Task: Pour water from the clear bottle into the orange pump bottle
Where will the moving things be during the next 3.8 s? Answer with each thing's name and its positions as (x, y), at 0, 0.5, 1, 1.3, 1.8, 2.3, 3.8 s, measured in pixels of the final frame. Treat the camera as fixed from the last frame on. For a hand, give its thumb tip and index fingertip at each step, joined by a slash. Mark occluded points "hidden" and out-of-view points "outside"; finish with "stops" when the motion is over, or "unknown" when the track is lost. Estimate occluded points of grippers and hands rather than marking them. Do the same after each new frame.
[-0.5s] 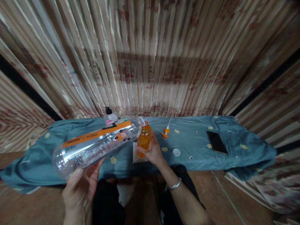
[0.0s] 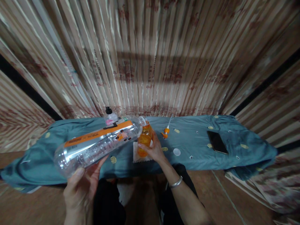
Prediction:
left hand: (86, 159)/(81, 150) (85, 160)/(81, 152) (85, 157)/(82, 151) (83, 158)/(81, 152) (84, 160)/(82, 149) (84, 154)/(81, 141) (83, 152)/(79, 137)
right hand: (138, 144)/(146, 129) (137, 146)/(143, 133) (137, 146)/(142, 133) (137, 146)/(142, 134) (137, 146)/(143, 131) stops

